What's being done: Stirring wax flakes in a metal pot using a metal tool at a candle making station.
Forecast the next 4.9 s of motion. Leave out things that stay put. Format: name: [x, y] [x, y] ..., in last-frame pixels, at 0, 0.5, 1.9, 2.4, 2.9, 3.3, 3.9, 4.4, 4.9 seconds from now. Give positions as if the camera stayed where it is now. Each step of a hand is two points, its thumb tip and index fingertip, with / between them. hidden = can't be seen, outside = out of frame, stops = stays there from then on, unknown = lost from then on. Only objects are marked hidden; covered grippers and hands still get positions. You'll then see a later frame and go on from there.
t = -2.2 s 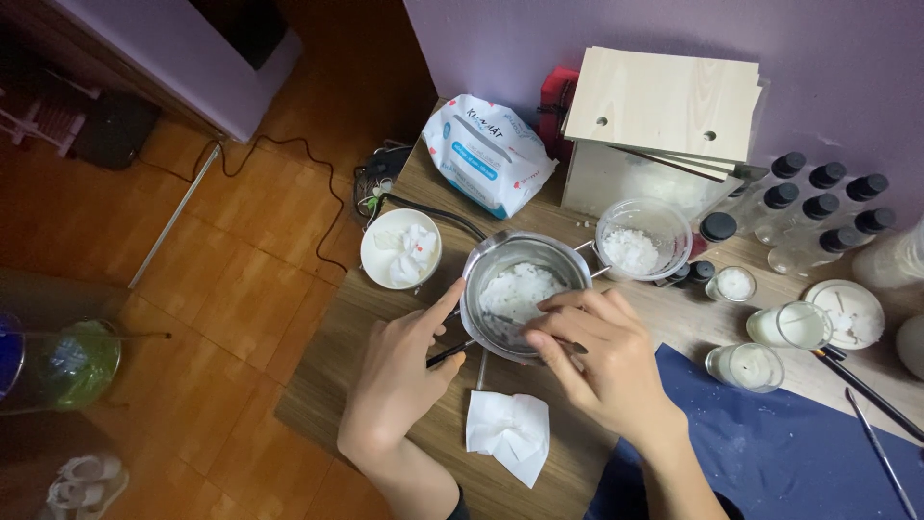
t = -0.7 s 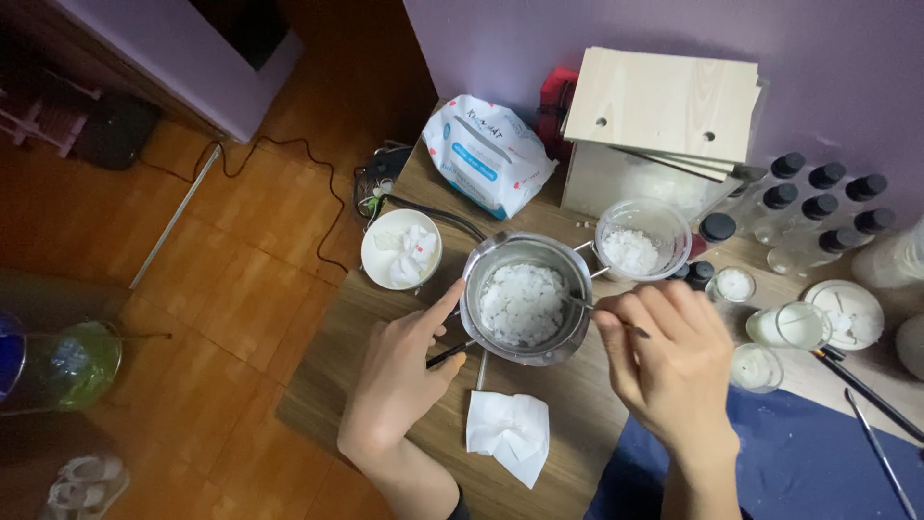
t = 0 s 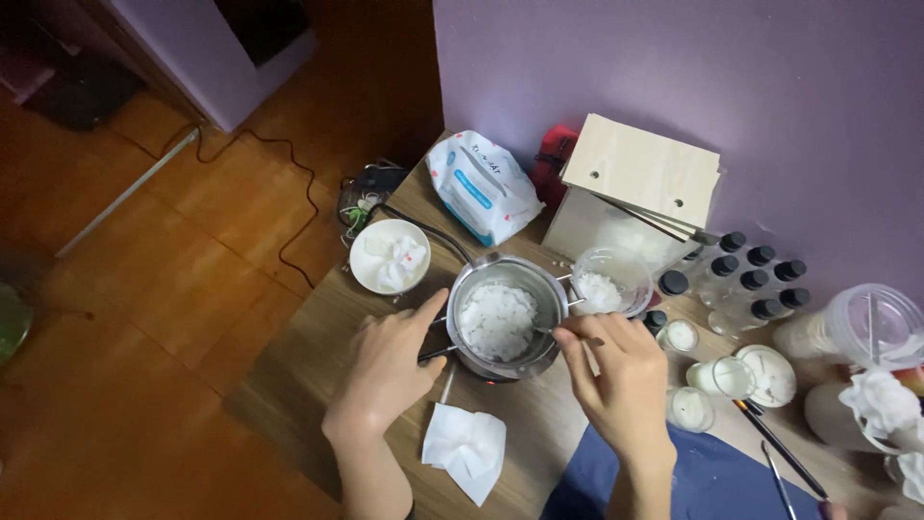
thin metal stirring tool: [560, 334] [552, 336] [549, 328] [550, 327] [545, 322] [542, 325] [535, 326] [534, 324] [542, 309]
left hand: [441, 359]/[446, 289] [446, 357]/[444, 293] [446, 354]/[442, 329] [446, 354]/[441, 328] [446, 354]/[441, 332] [447, 353]/[442, 328] [447, 354]/[442, 331] [447, 354]/[442, 331] [447, 354]/[439, 339]
right hand: [565, 330]/[568, 340] [552, 333]/[554, 338] [547, 329]/[552, 338] [553, 326]/[549, 326] [560, 326]/[553, 324] [557, 330]/[547, 331] [548, 331]/[540, 332] [545, 329]/[540, 332] [559, 323]/[551, 325]

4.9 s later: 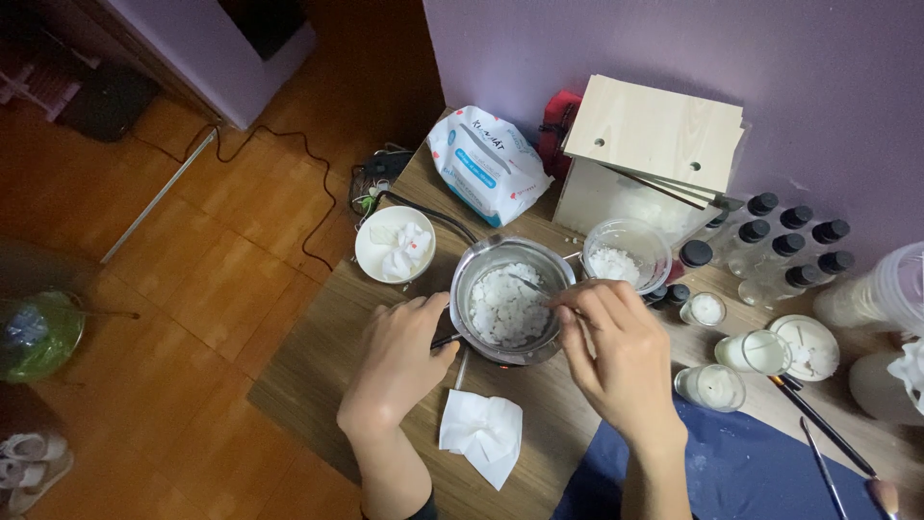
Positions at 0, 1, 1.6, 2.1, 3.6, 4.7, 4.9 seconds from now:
thin metal stirring tool: [549, 295] [523, 307] [557, 333] [587, 319] [442, 350] [448, 323] [492, 315]
left hand: [453, 343]/[444, 328] [454, 342]/[446, 324] [454, 343]/[445, 326] [455, 343]/[446, 324] [368, 388]/[358, 349] [354, 394]/[340, 357] [405, 374]/[399, 337]
right hand: [566, 308]/[558, 310] [537, 320]/[535, 324] [570, 329]/[564, 336] [604, 311]/[596, 324] [439, 362]/[444, 364] [454, 325]/[461, 324] [491, 320]/[500, 323]

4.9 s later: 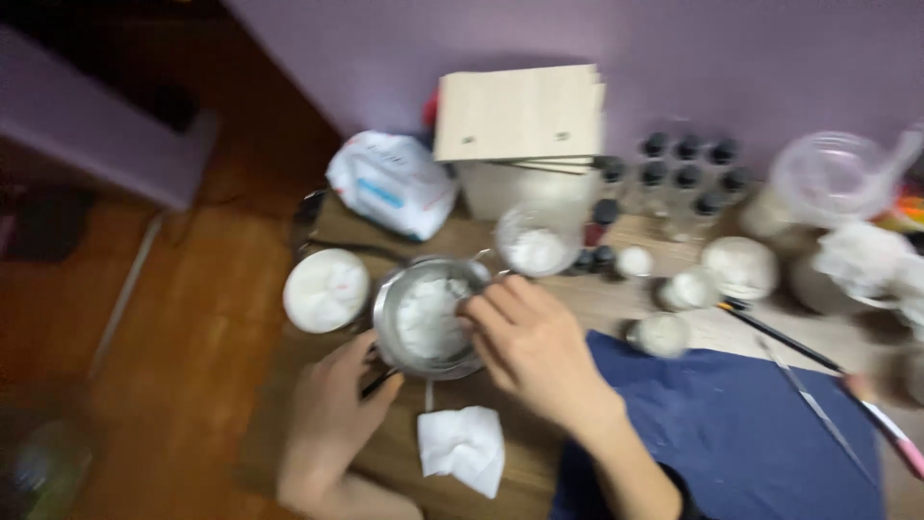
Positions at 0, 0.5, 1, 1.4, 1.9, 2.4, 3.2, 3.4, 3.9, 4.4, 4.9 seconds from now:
thin metal stirring tool: [462, 316] [503, 313] [522, 301] [523, 303] [521, 304] [520, 308] [514, 300] [510, 302] [514, 293] [525, 307] [528, 310]
left hand: [395, 380]/[387, 344] [446, 348]/[434, 321] [444, 347]/[433, 324] [443, 348]/[432, 324] [443, 348]/[431, 332] [444, 348]/[433, 318] [445, 349]/[436, 317] [444, 349]/[436, 315] [444, 349]/[435, 324] [445, 350]/[436, 310] [445, 350]/[436, 318]
right hand: [461, 322]/[472, 323] [514, 326]/[511, 326] [532, 315]/[540, 321] [534, 320]/[530, 319] [528, 322]/[524, 319] [533, 322]/[526, 324] [533, 317]/[524, 319] [527, 314]/[524, 313] [530, 299]/[522, 300] [536, 303]/[530, 319] [544, 301]/[536, 318]

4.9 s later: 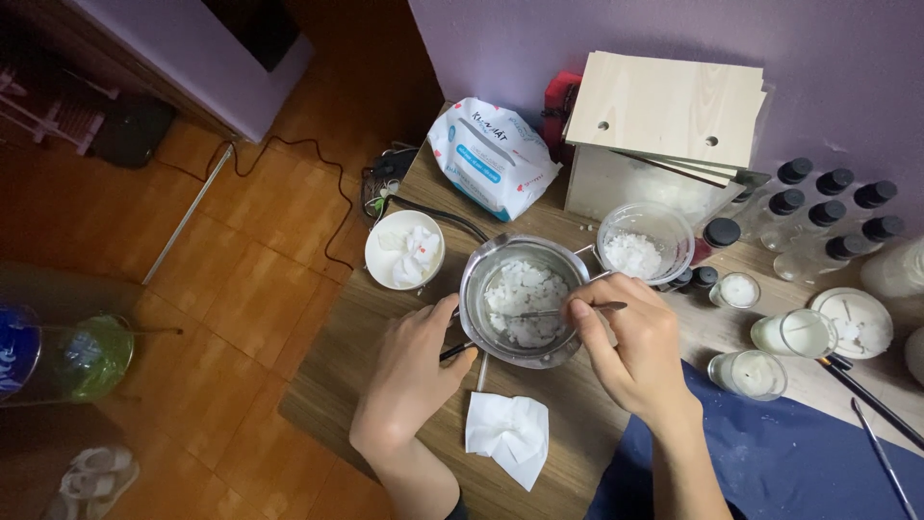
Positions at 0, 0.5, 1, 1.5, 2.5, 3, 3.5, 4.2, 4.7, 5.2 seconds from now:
thin metal stirring tool: [563, 311] [579, 310] [578, 313] [564, 316] [565, 322] [574, 309] [595, 298] [605, 281] [591, 304] [599, 278]
right hand: [582, 302]/[571, 319] [598, 300]/[587, 315] [592, 306]/[581, 321] [577, 307]/[573, 325] [581, 321]/[572, 334] [586, 310]/[583, 320] [607, 300]/[604, 309] [632, 273]/[613, 293] [604, 303]/[594, 314] [618, 280]/[601, 284]

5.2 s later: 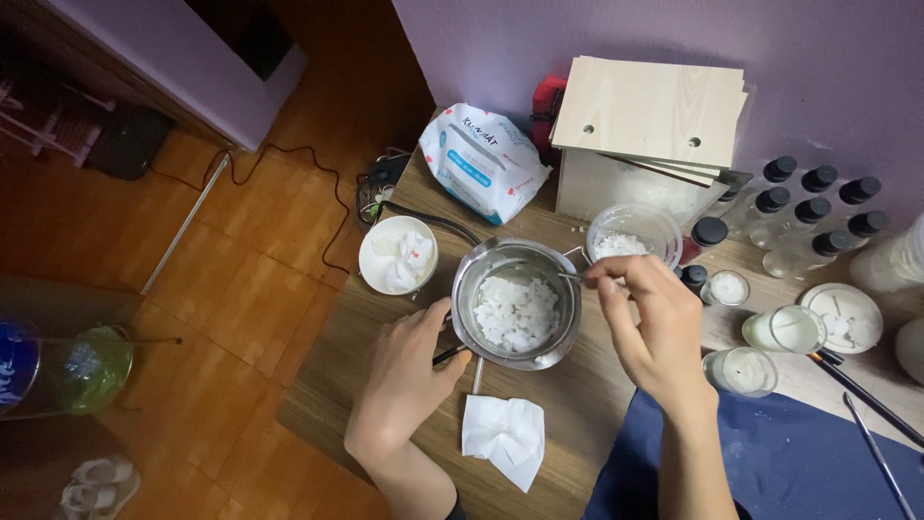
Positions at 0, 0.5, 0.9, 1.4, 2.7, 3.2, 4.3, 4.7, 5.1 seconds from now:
thin metal stirring tool: [586, 277] [584, 295] [573, 315] [575, 326] [573, 300] [570, 314] [585, 294] [581, 315] [578, 296]
left hand: [464, 351]/[453, 313] [464, 352]/[452, 307] [461, 354]/[450, 303] [443, 361]/[429, 323] [446, 355]/[435, 329] stops
right hand: [605, 279]/[588, 283] [604, 286]/[586, 303] [590, 307]/[583, 325] [594, 325]/[583, 338] [590, 304]/[578, 310] [581, 304]/[565, 316] [600, 299]/[584, 304] [598, 323]/[583, 325] [592, 309]/[582, 312]

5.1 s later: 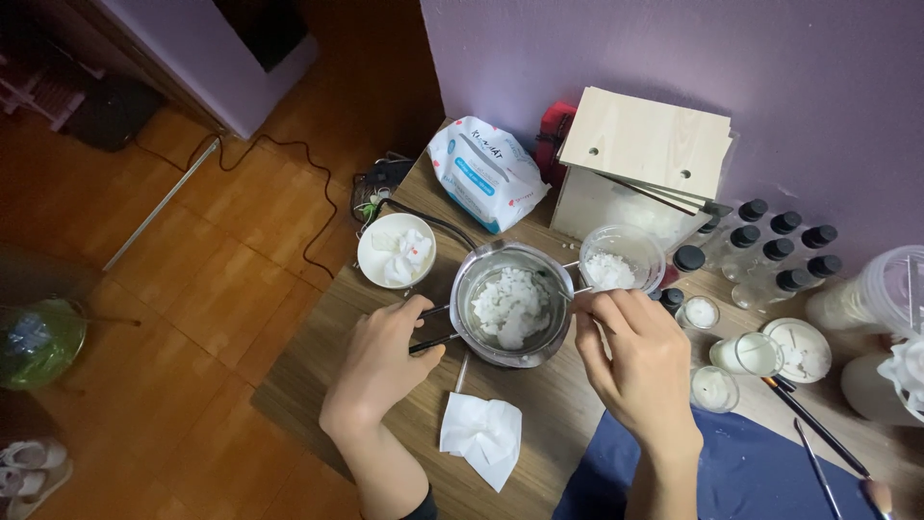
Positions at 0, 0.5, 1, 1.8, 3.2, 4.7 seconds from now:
thin metal stirring tool: [575, 298] [581, 294] [574, 319] [549, 340] [570, 316] [569, 298]
right hand: [587, 310]/[577, 313] [605, 289]/[584, 310] [591, 317]/[574, 328] [563, 343]/[564, 361] [580, 323]/[566, 324] [585, 303]/[572, 298]

